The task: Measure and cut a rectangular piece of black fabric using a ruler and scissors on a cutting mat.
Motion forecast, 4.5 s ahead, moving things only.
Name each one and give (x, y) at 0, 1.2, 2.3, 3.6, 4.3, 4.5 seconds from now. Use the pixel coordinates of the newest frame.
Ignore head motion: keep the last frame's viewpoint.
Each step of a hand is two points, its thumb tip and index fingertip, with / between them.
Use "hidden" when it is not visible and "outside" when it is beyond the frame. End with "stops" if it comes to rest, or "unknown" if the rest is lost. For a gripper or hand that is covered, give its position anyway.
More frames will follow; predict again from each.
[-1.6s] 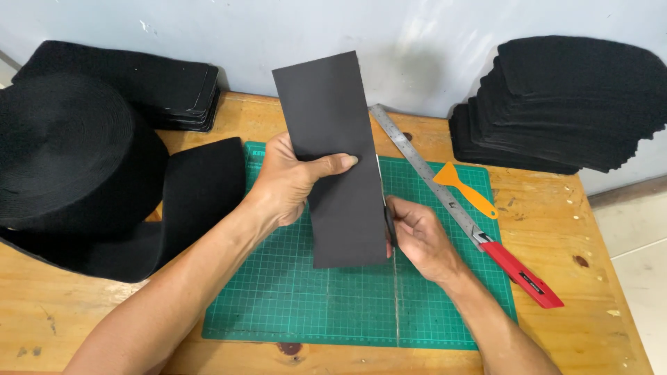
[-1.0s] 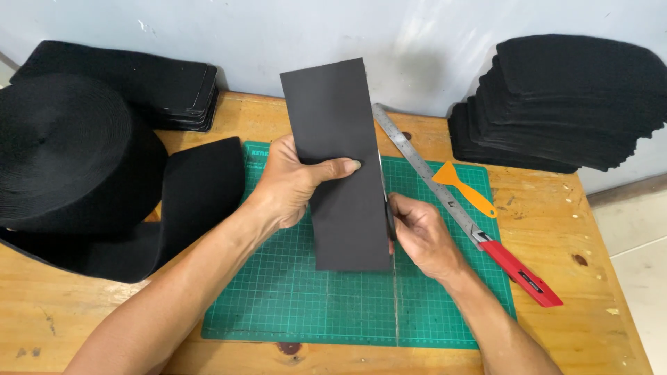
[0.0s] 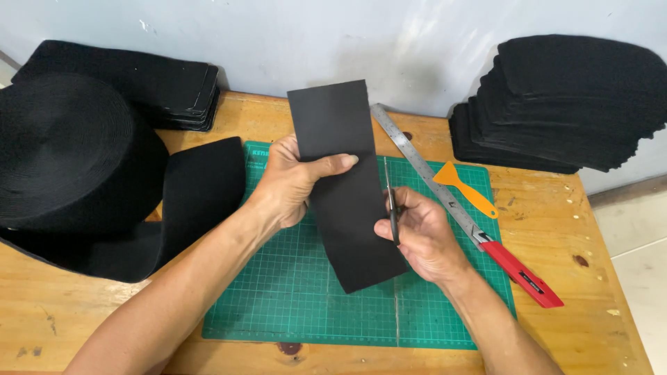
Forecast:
rectangular black fabric piece: (344, 184) (345, 193) (346, 199) (349, 203) (345, 196) (347, 201)
left hand: (356, 158)/(344, 142) (359, 155)/(345, 138) (366, 167)/(352, 145) (365, 165)/(353, 151) (361, 156)/(347, 142) (364, 162)/(352, 146)
right hand: (373, 227)/(390, 215) (380, 217)/(380, 224) (374, 217)/(380, 233) (380, 212)/(385, 229) (372, 222)/(382, 239) (376, 217)/(385, 232)

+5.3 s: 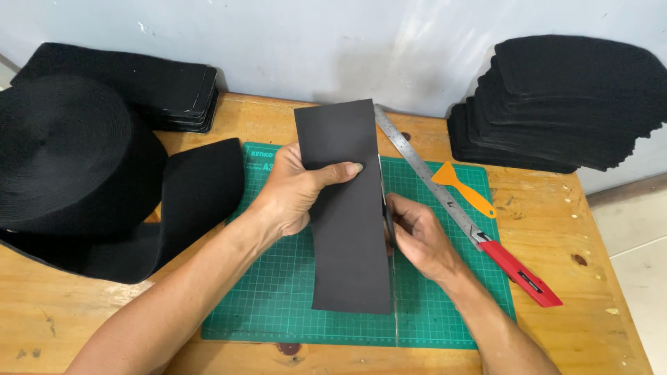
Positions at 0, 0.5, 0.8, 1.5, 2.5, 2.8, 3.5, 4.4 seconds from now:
rectangular black fabric piece: (347, 206) (349, 203) (349, 213) (346, 223) (349, 225) (349, 234) (350, 228) (348, 248)
black-handled scissors: (387, 208) (401, 190) (394, 204) (386, 209) (385, 207) (386, 208) (387, 207) (390, 197)
right hand: (371, 219)/(378, 233) (383, 197)/(383, 212) (370, 216)/(384, 211) (371, 221)/(375, 232) (372, 213)/(379, 231) (373, 216)/(380, 231) (376, 214)/(381, 230) (380, 212)/(378, 217)

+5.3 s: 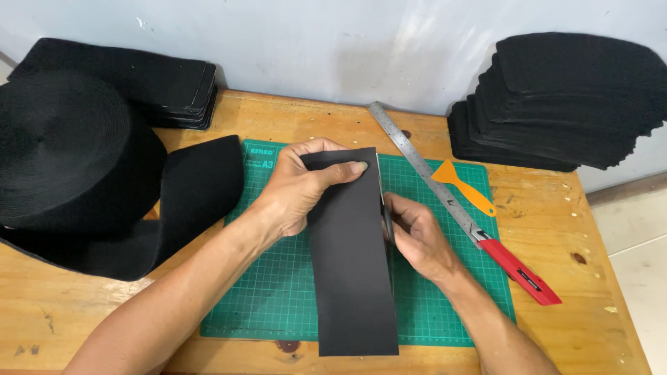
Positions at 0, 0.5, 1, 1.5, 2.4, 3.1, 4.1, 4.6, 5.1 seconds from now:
rectangular black fabric piece: (350, 250) (350, 254) (350, 253) (345, 251) (271, 244) (312, 226) (312, 208) (290, 182) (291, 184)
black-handled scissors: (385, 206) (386, 206) (384, 204) (386, 199) (466, 162) (403, 184) (401, 187) (379, 208) (374, 212)
left hand: (363, 170)/(354, 161) (364, 172)/(357, 164) (364, 174)/(357, 164) (364, 173)/(357, 163) (317, 193)/(318, 165) (348, 193)/(334, 163) (364, 196)/(355, 163) (347, 167)/(333, 133) (349, 167)/(335, 136)
right hand: (371, 218)/(377, 230) (370, 213)/(376, 229) (372, 213)/(378, 230) (375, 212)/(382, 230) (451, 178)/(433, 164) (389, 202)/(407, 184) (387, 201)/(395, 196) (375, 229)/(373, 233) (368, 232)/(373, 241)

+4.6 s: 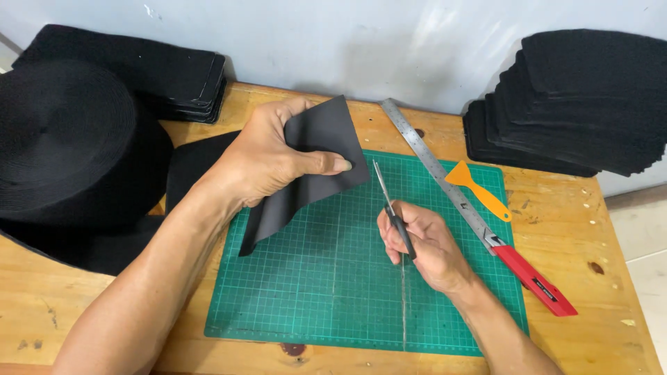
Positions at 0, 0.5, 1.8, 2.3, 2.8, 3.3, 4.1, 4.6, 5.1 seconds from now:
rectangular black fabric piece: (300, 182) (302, 185) (307, 197) (307, 198) (316, 205) (315, 178) (309, 190) (311, 204) (314, 202)
black-handled scissors: (392, 211) (386, 215) (386, 217) (386, 214) (411, 197) (490, 163) (393, 211) (390, 217) (393, 219)
left hand: (361, 168)/(347, 132) (364, 169)/(349, 135) (359, 182)/(350, 154) (363, 183)/(354, 162) (371, 188)/(365, 173) (354, 147)/(349, 139) (355, 163)/(352, 153) (364, 177)/(361, 163) (363, 180)/(361, 165)
right hand: (387, 233)/(385, 237) (379, 236)/(384, 245) (377, 235)/(383, 251) (378, 236)/(383, 250) (410, 213)/(392, 226) (490, 188)/(448, 183) (389, 232)/(386, 242) (381, 241)/(385, 254) (385, 242)/(382, 248)

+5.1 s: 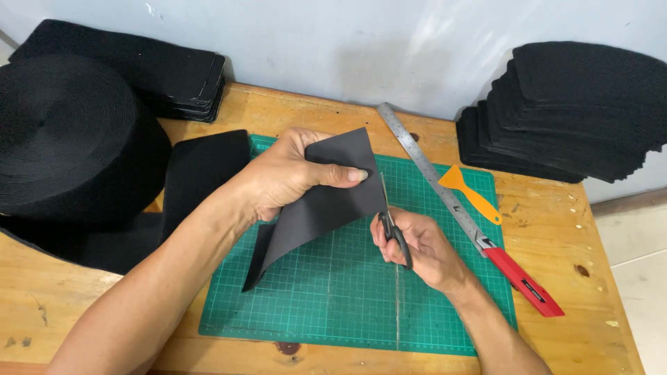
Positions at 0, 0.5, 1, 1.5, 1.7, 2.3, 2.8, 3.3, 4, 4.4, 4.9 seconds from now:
rectangular black fabric piece: (313, 203) (314, 206) (311, 205) (312, 209) (310, 206) (311, 207) (314, 215) stops
left hand: (362, 181)/(359, 168) (368, 178)/(366, 168) (363, 177)/(359, 168) (365, 182)/(362, 172) (365, 178)/(363, 170) (365, 175)/(362, 170) (366, 182)/(365, 178) (368, 185)/(369, 181) (371, 176)/(373, 181) (367, 173)/(366, 174) (362, 171)/(361, 179)

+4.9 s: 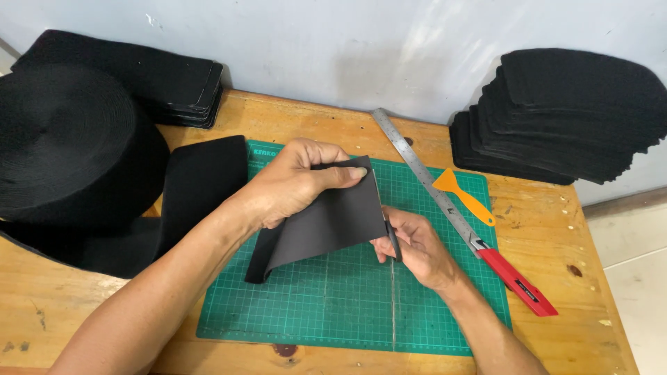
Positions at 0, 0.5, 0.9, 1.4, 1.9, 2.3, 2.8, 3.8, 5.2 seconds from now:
rectangular black fabric piece: (313, 220) (312, 222) (312, 226) (312, 227) (311, 226) (303, 220) (303, 205) (321, 232) (322, 228)
black-handled scissors: (387, 221) (386, 217) (384, 218) (384, 217) (385, 218) (420, 190) (420, 190) (399, 202) (384, 212)
left hand: (357, 175)/(356, 182) (357, 176)/(357, 183) (353, 182)/(354, 189) (353, 181)/(354, 191) (353, 183)/(353, 192) (333, 156)/(329, 174) (318, 156)/(324, 158) (358, 175)/(357, 154) (365, 167)/(350, 157)
right hand: (375, 238)/(375, 246) (375, 237)/(381, 251) (376, 231)/(384, 251) (375, 232)/(381, 251) (372, 237)/(380, 251) (419, 204)/(394, 221) (407, 207)/(400, 204) (385, 216)/(388, 229) (374, 233)/(378, 248)

